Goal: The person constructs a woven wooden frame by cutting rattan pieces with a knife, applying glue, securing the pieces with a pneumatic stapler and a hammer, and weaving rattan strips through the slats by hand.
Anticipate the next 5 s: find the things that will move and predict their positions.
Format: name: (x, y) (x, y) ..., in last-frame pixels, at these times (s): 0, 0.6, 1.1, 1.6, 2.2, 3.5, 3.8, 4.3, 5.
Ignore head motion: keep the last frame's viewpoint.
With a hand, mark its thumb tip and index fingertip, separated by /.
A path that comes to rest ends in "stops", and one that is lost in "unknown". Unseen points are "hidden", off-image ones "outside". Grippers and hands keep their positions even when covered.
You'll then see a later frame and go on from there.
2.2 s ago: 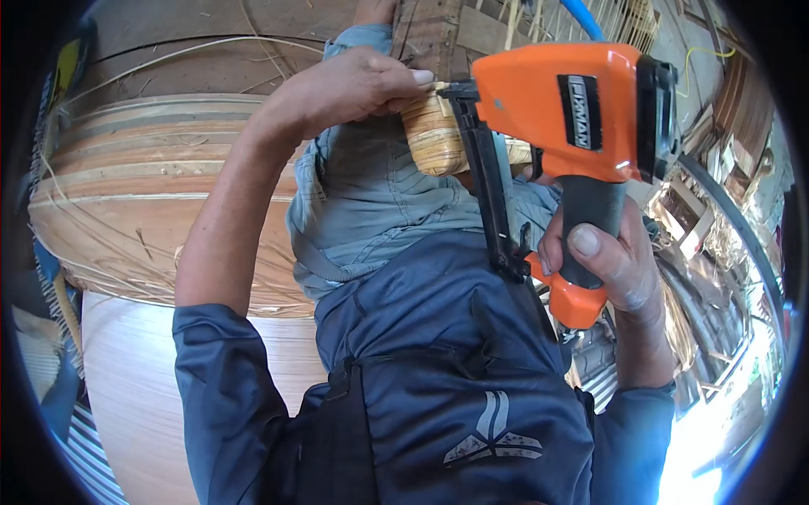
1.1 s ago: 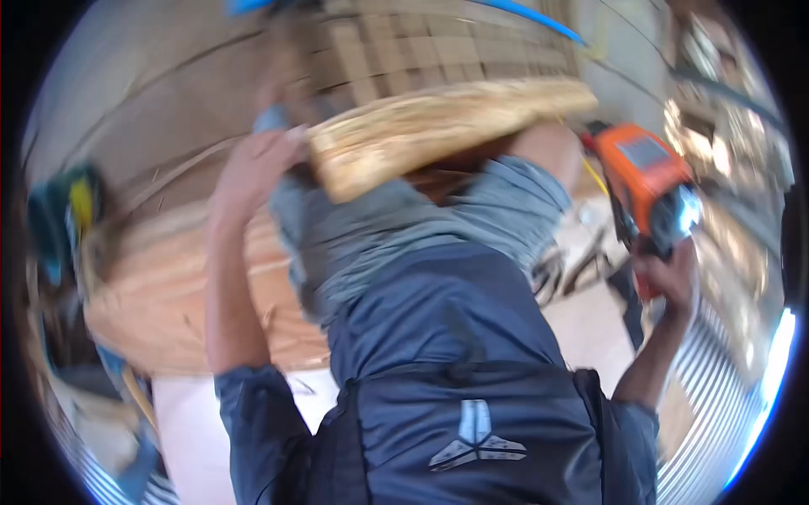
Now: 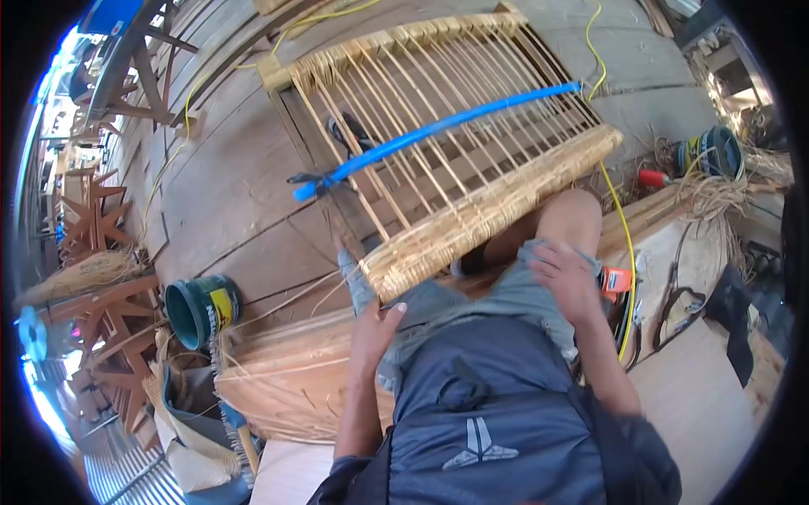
rattan-woven wooden frame: (442, 139) (440, 145) (478, 126) (432, 36) (382, 75) (352, 173) (408, 177) (459, 181) (489, 138)
rattan weaving strip: hidden hidden hidden (259, 312) (259, 312) (259, 312) (259, 312) (590, 349) (496, 217)
left hand: (399, 304)/(389, 298) (406, 273)/(382, 245) (401, 282)/(398, 237) (371, 126)/(331, 56) (205, 118)/(231, 114) (247, 310)/(273, 293) (349, 307)/(368, 288) (459, 293)/(487, 278) (531, 271)/(562, 280)
right hand: (564, 248)/(548, 245) (508, 210)/(490, 214) (513, 208)/(498, 207) (565, 128)/(544, 116) (523, 208)/(506, 215) (534, 105)/(543, 97) (566, 203)/(562, 182) (554, 337)/(552, 328) (574, 278)/(578, 265)

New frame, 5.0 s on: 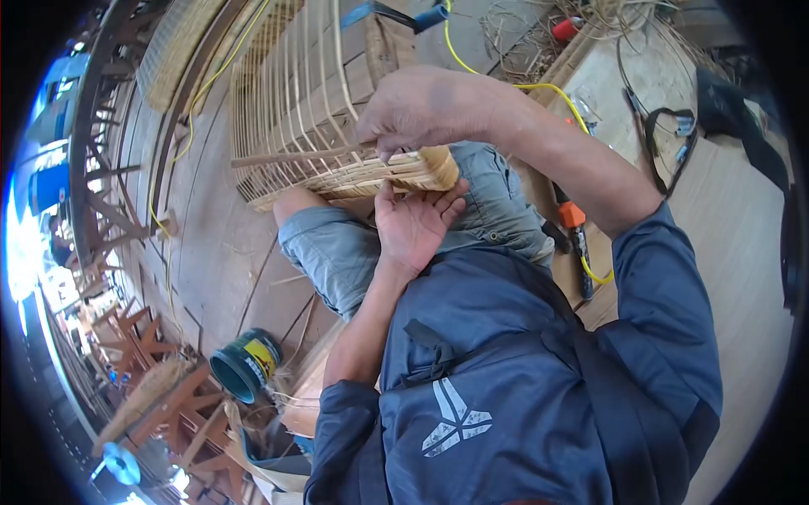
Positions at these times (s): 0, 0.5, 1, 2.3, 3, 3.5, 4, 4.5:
rattan-woven wooden frame: (322, 95) (353, 92) (372, 86) (298, 144) (279, 143) (290, 147) (293, 143) (299, 136)
rattan weaving strip: (310, 154) (480, 118) hidden (321, 160) (268, 183) (258, 215) (290, 177) (357, 150)
left hand: (386, 176)/(439, 166) (422, 161)/(410, 115) (459, 166)/(467, 162) (345, 143)/(361, 139) (374, 127)/(374, 111) (404, 134)/(399, 141) (357, 126)/(365, 124) (326, 149)/(334, 146)
right hand: (385, 154)/(386, 138) (462, 163)/(468, 107) (437, 182)/(458, 126) (403, 137)/(403, 125) (397, 163)/(416, 158) (429, 162)/(449, 159) (401, 138)/(440, 136) (454, 117)/(452, 109)

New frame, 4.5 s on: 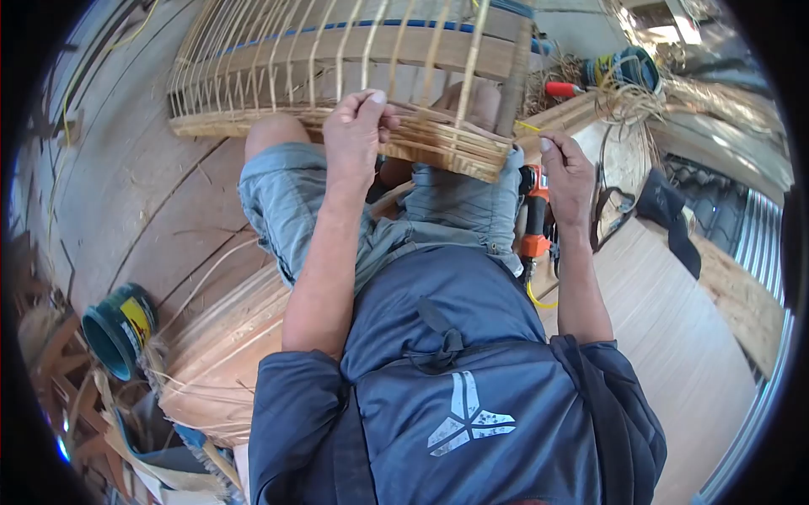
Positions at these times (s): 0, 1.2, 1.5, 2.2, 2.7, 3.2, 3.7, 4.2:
orange pneumatic stapler: (536, 208) (536, 208) (536, 208) (538, 197) (557, 201) stops
rattan-woven wooden frame: (354, 63) (390, 39) (470, 32) (511, 38) (528, 44) (525, 33) (524, 30) (520, 28)
black-handled hammer: hidden hidden hidden (550, 288) (550, 243) (536, 245) (595, 231) (617, 185)
rattan weaving strip: (436, 121) (443, 121) (525, 109) (515, 122) (518, 117) (511, 116) (507, 113) (503, 112)
left hand: (383, 98)/(385, 98) (395, 102)/(388, 121) (492, 97)/(476, 114) (493, 123)/(467, 133) (503, 122)/(475, 132) (498, 122)/(471, 132) (492, 118)/(469, 130) (487, 117)/(463, 127)
right hand: (542, 146)/(539, 137) (539, 72)/(514, 78) (608, 53)/(579, 58) (537, 225)/(557, 218) (539, 250)/(552, 239) (532, 256)/(541, 251) (599, 232)/(587, 244) (617, 186)/(602, 194)

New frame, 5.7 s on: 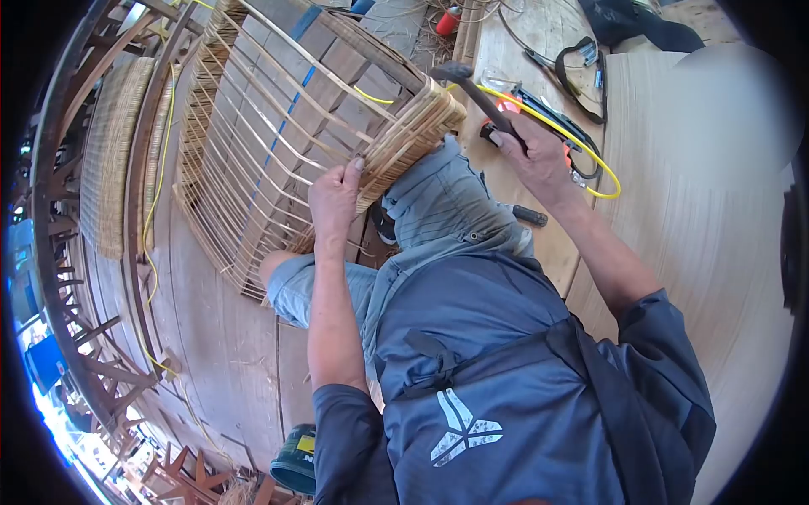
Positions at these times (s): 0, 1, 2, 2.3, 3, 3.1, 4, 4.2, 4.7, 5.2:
rattan-woven wooden frame: (303, 139) (312, 159) (294, 129) (291, 122) (281, 115) (279, 118) (289, 121) (295, 129) (298, 145) (295, 155)
black-handled hammer: (499, 120) (516, 200) stops
rattan weaving strip: (389, 130) (378, 140) (384, 135) (376, 143) (382, 138) (380, 135) (380, 140) (382, 137) (345, 163) (338, 147)
left hand: (361, 162)/(348, 188) (350, 177)/(349, 184) (356, 173)/(352, 184) (355, 173)/(353, 186) (358, 169)/(357, 190) (358, 168)/(357, 190) (355, 171)/(356, 187) (355, 172)/(353, 186) (347, 182)/(344, 186) (329, 141)/(315, 148)
right hand: (494, 139)/(502, 135) (525, 188)/(527, 176) (433, 107)/(433, 82) (413, 102)/(431, 76) (455, 95)/(454, 79) (469, 84)/(466, 74) (518, 83)/(514, 80) (507, 63)/(504, 55) (370, 156)/(362, 154) (357, 154)/(355, 147)

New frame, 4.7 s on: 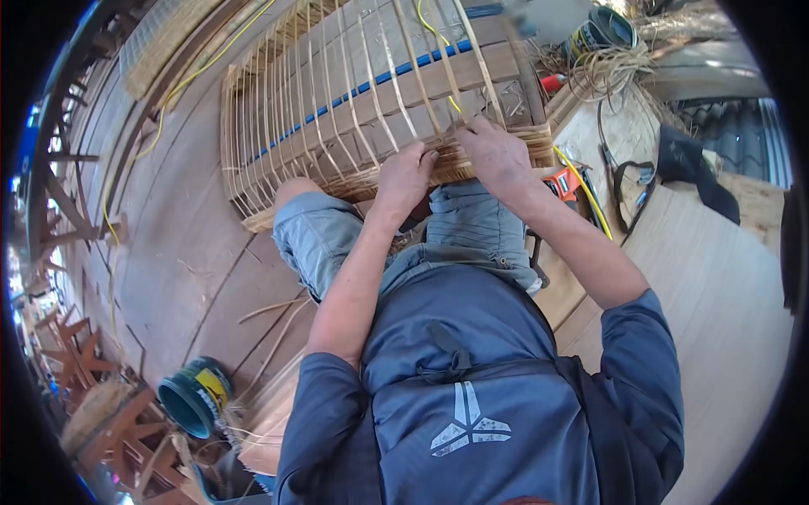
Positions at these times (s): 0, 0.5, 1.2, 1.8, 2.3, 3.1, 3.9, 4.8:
rattan-woven wooden frame: (379, 101) (370, 107) (375, 107) (376, 99) (345, 113) stops
rattan weaving strip: (445, 139) (450, 122) (465, 135) (472, 131) hidden hidden hidden hidden
short curved rattan strip: (265, 309) (265, 309) (265, 309) (265, 309) (265, 309) (265, 309) (258, 312) (258, 342)
left hand: (435, 156)/(426, 157) (449, 113)/(433, 110) (450, 148)/(453, 131) (446, 147)/(447, 143) (431, 182)/(413, 146) (392, 215)/(385, 204) (291, 296)/(296, 303) (276, 307)/(278, 310)
right hand: (474, 147)/(467, 141) (461, 139)/(461, 132) (490, 139)/(477, 121) (493, 163)/(493, 142) (480, 193)/(477, 186) (468, 193)/(467, 185) (461, 191)/(466, 185) (452, 198)/(456, 192)

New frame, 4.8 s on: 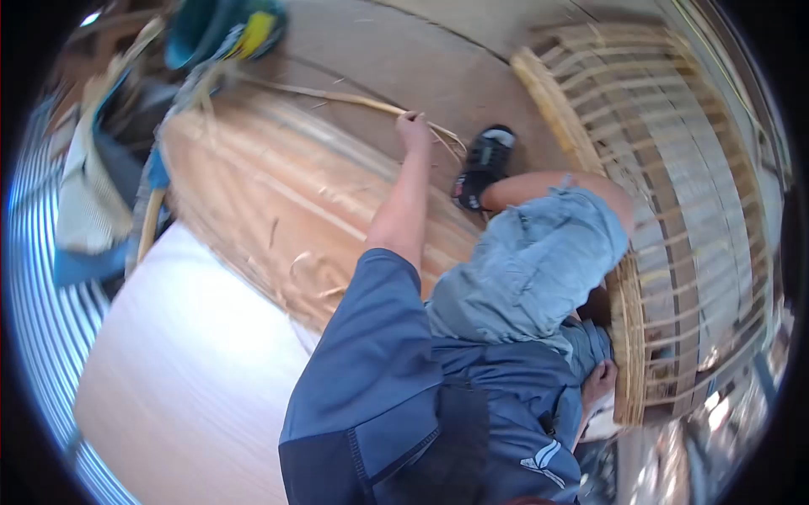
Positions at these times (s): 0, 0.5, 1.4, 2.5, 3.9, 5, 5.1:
short curved rattan strip: (364, 101) (234, 206) hidden hidden hidden hidden hidden
bunch of loose rattan strips: (297, 297) (297, 297) (297, 311) (300, 315) (301, 286) stops
left hand: (424, 115)/(417, 114) (267, 233)/(265, 229) (276, 258)/(276, 251) (264, 269)/(268, 268) (260, 281)/(264, 284) (246, 288)/(250, 289) (257, 282)/(260, 286)
right hand: (604, 364)/(605, 361) (622, 318)/(622, 310) (601, 307)/(601, 301) (602, 301)/(601, 294) stops

